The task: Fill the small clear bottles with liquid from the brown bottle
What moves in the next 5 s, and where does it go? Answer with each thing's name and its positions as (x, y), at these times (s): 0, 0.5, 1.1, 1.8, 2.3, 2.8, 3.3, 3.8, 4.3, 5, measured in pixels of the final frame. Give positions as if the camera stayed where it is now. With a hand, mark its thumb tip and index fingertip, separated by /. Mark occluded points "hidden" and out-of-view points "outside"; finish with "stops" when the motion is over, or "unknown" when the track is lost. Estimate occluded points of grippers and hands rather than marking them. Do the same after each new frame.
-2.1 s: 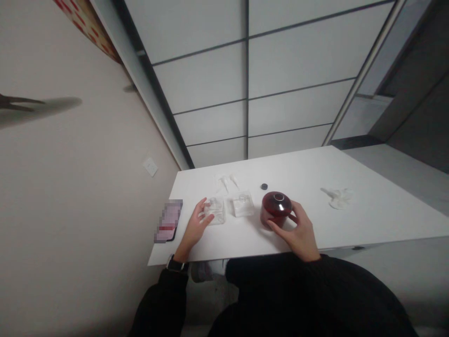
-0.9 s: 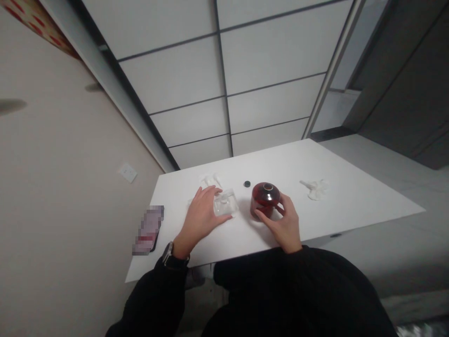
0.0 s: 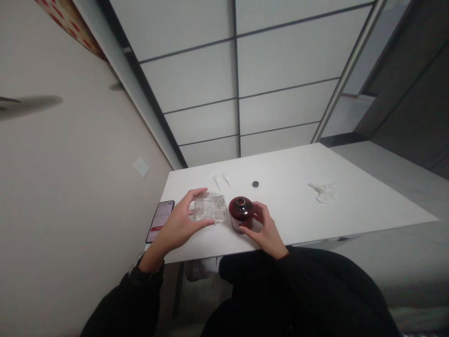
small clear square bottle: (210, 210) (214, 202) (216, 199) (218, 196) stops
left hand: (213, 219)/(207, 192) (218, 212)/(218, 186) (222, 211)/(225, 182) (223, 209)/(227, 179) (221, 209)/(227, 179) (220, 208)/(228, 179) stops

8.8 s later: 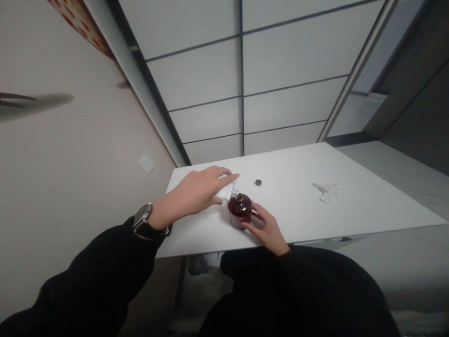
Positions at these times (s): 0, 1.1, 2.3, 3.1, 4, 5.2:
small clear square bottle: (226, 191) (226, 190) (227, 189) (229, 189) (231, 188) (235, 184)
left hand: (220, 200)/(238, 178) (220, 200)/(238, 177) (219, 198)/(240, 178) (220, 190)/(242, 178) (223, 189)/(243, 179) (228, 188)/(252, 186)

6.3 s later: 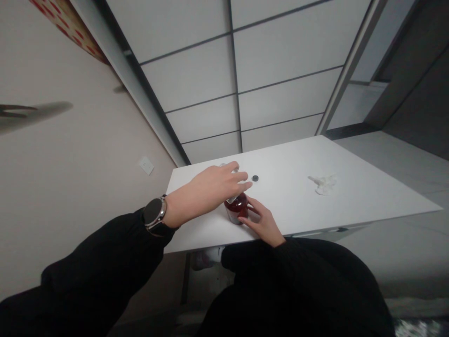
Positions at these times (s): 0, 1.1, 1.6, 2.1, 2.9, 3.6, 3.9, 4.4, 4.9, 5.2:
large brown bottle: (236, 208) (237, 209) (238, 209) (238, 210) (238, 210) (237, 205) (241, 204) (264, 194) (271, 192) (276, 187)
small clear square bottle: (230, 179) (231, 176) (231, 177) (232, 176) (232, 176) (213, 178) (216, 170) (230, 189) (232, 193) (232, 193)
small clear square bottle: hidden hidden hidden hidden hidden (211, 199) (211, 199) (213, 197) (214, 195) (220, 192)
left hand: (231, 187)/(246, 187) (241, 193)/(247, 191) (241, 195)/(247, 192) (242, 195)/(247, 193) (241, 194)/(248, 191) (215, 189)/(213, 160) (215, 178)/(206, 155) (231, 198)/(228, 181) (223, 204)/(219, 181) (227, 202)/(224, 180)
right hand: (238, 218)/(241, 195) (238, 218)/(242, 196) (238, 218)/(241, 196) (237, 218)/(241, 197) (237, 218)/(241, 196) (230, 224)/(243, 187) (234, 217)/(242, 193) (253, 204)/(267, 185) (259, 199)/(276, 182) (263, 193)/(280, 179)

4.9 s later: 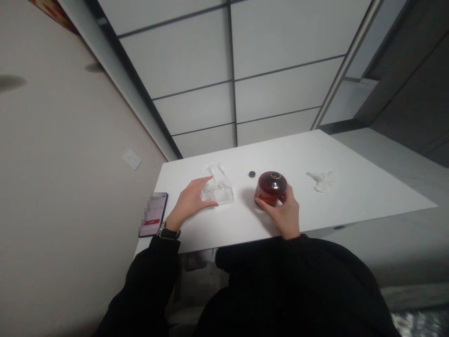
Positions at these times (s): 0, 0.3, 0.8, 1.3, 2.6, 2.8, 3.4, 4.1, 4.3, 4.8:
large brown bottle: (270, 190) (276, 184) (270, 173) (273, 172) (266, 175) (266, 175) (269, 174) (281, 192) (273, 196) (258, 204)
small clear square bottle: (208, 193) (214, 190) (211, 198) (207, 200) (211, 200) (211, 200) (211, 200) (234, 220) (237, 221) (239, 223)
white pump cap with tube: (211, 171) (211, 171) (211, 171) (211, 171) (195, 174) (198, 179) (211, 174) stops
left hand: (217, 203)/(212, 177) (222, 200)/(219, 177) (215, 208)/(205, 181) (213, 208)/(203, 186) (198, 175)/(191, 165) (200, 180)/(192, 169) (209, 170)/(205, 162) (234, 236)/(225, 209) (239, 234)/(230, 205) (241, 235)/(230, 211)
right hand: (256, 198)/(274, 179) (261, 192)/(279, 176) (257, 178)/(272, 164) (260, 180)/(274, 165) (301, 178)/(295, 174) (301, 179)/(294, 178) (256, 179)/(272, 165) (266, 202)/(285, 180) (263, 207)/(280, 182) (259, 209)/(262, 187)

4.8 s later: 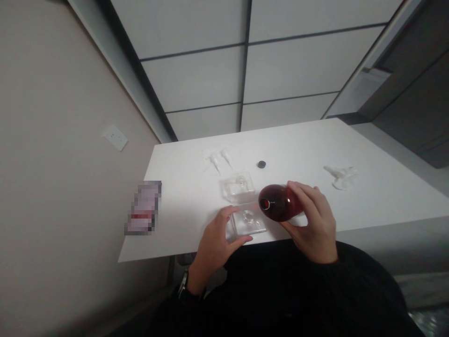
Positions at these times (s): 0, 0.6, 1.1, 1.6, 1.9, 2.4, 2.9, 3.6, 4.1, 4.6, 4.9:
large brown bottle: (280, 203) (286, 202) (289, 201) (291, 202) (291, 201) (292, 201) (293, 201) (296, 200) stops
right hand: (276, 208)/(288, 183) (283, 206)/(283, 186) (285, 206)/(281, 189) (285, 206)/(278, 191) (287, 205)/(278, 193) (288, 206)/(279, 193) (291, 206)/(282, 190) (293, 206)/(284, 190) (291, 206)/(283, 191) (292, 206)/(286, 193) (293, 206)/(287, 193)

